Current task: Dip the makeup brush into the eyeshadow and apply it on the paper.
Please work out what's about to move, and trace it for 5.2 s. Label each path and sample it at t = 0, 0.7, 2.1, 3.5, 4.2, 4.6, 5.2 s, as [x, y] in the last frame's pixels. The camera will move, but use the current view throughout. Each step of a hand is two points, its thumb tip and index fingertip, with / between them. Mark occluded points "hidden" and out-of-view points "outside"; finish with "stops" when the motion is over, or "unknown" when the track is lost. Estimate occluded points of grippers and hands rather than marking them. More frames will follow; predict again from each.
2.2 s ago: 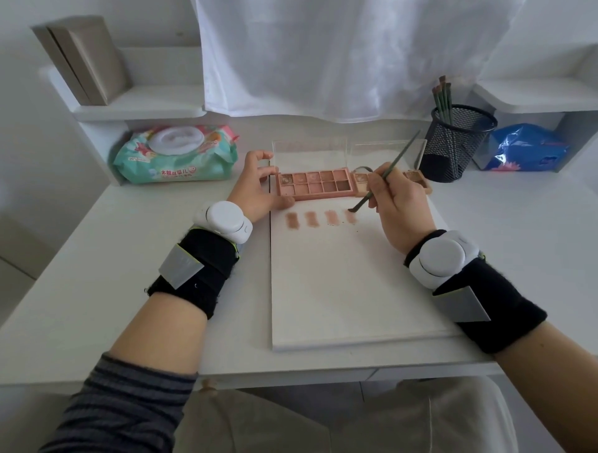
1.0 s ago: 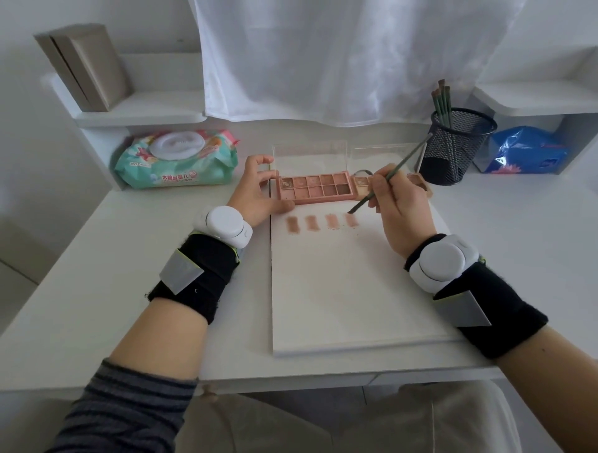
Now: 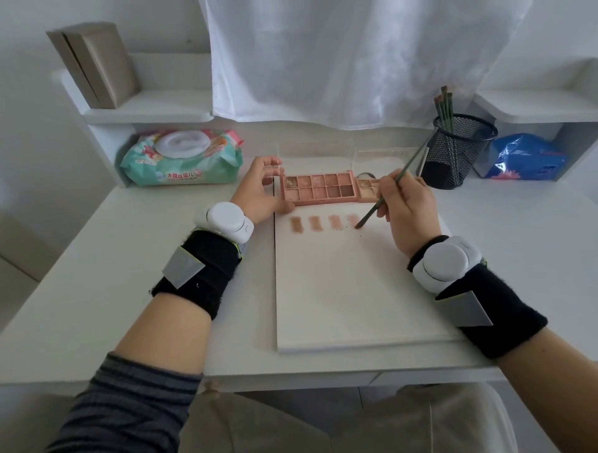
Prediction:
green-handled makeup brush: [395, 181] [323, 175] [350, 160] [412, 177] [406, 180] stops
right hand: [383, 176]/[379, 193] [307, 175]/[303, 181] [333, 157]/[327, 164] [391, 181]/[387, 193] stops

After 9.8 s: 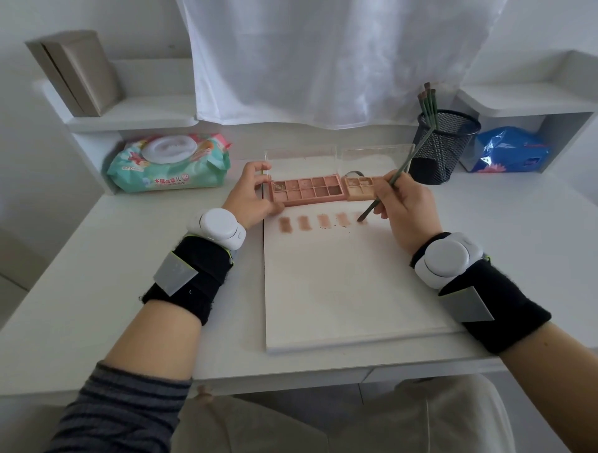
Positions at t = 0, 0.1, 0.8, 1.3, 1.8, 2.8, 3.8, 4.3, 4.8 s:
green-handled makeup brush: [397, 175] [397, 175] [399, 172] [398, 173] [400, 173] [426, 140] [372, 156] [374, 156] [378, 154]
left hand: [281, 206]/[272, 168] [281, 206]/[271, 168] [281, 206]/[271, 168] [281, 205]/[270, 166] [284, 207]/[271, 162] [281, 202]/[273, 150] [289, 211]/[279, 169] stops
right hand: [377, 178]/[375, 191] [377, 178]/[374, 192] [381, 177]/[374, 189] [377, 177]/[373, 188] [377, 175]/[374, 187] [399, 141]/[388, 148] [353, 153]/[351, 156] [356, 154]/[353, 160] [359, 150]/[357, 156]

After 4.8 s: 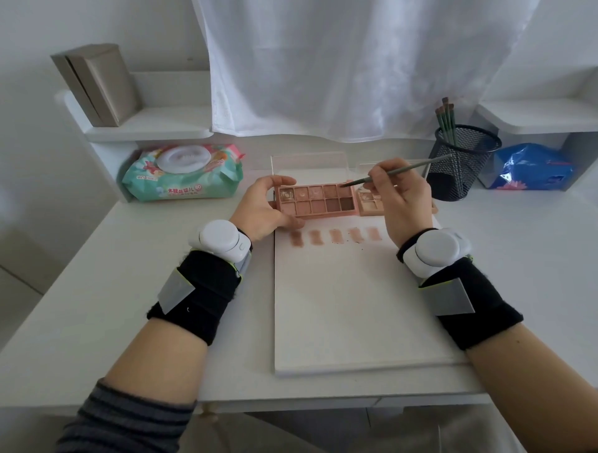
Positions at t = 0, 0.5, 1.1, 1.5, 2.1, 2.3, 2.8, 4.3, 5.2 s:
green-handled makeup brush: [395, 172] [434, 165] [431, 187] [428, 187] [428, 189] [430, 187] stops
right hand: [375, 167]/[373, 173] [409, 164]/[406, 169] [416, 185]/[413, 198] [413, 188]/[408, 199] [413, 188]/[408, 200] [413, 189]/[410, 205] [413, 189]/[410, 203] [420, 186]/[413, 202] [418, 187]/[414, 203]

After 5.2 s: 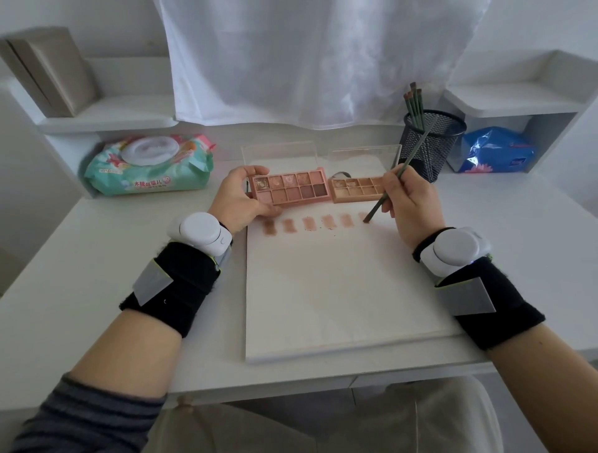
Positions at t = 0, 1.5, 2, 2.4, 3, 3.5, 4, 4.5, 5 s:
left hand: [281, 214]/[268, 173] [281, 214]/[269, 173] [281, 213]/[268, 172] [281, 214]/[270, 173] [272, 209]/[262, 173] [275, 213]/[263, 181] [276, 214]/[258, 176] [274, 207]/[252, 169] [383, 251]/[380, 242]

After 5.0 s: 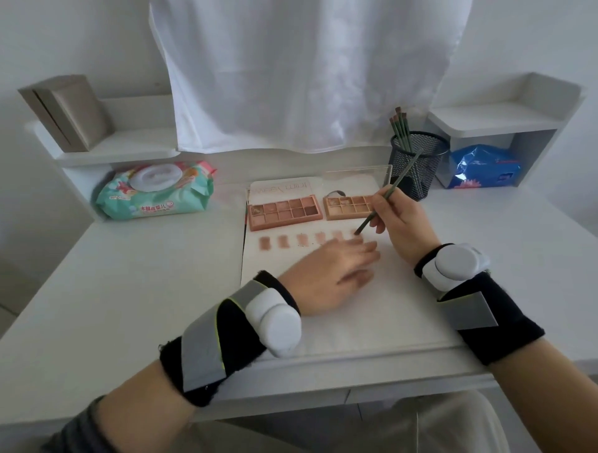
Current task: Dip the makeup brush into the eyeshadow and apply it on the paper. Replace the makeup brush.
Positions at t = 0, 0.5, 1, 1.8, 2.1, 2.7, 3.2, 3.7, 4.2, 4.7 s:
green-handled makeup brush: [388, 194] [390, 193] [415, 173] [364, 165] [369, 156] [365, 171] [366, 185] [362, 178] [358, 178] [350, 164]
tan eyeshadow palette: [357, 206] [357, 206] [357, 206] [357, 195] [359, 185] [359, 207] [363, 222] [360, 211] stops
left hand: [370, 266]/[368, 258] [383, 294]/[392, 258] [385, 288]/[388, 256] [359, 250]/[365, 240] [314, 213]/[314, 198] [298, 221]/[295, 184] [292, 217]/[286, 181] [302, 224]/[297, 190] [301, 230]/[297, 193] [327, 200]/[309, 175]
right hand: [373, 196]/[370, 205] [376, 194]/[372, 204] [396, 173]/[385, 173] [367, 163]/[359, 162] [375, 151]/[364, 149] [366, 167]/[356, 168] [362, 178]/[355, 180] [365, 172]/[354, 172] [360, 171]/[351, 170] [358, 166]/[343, 149]

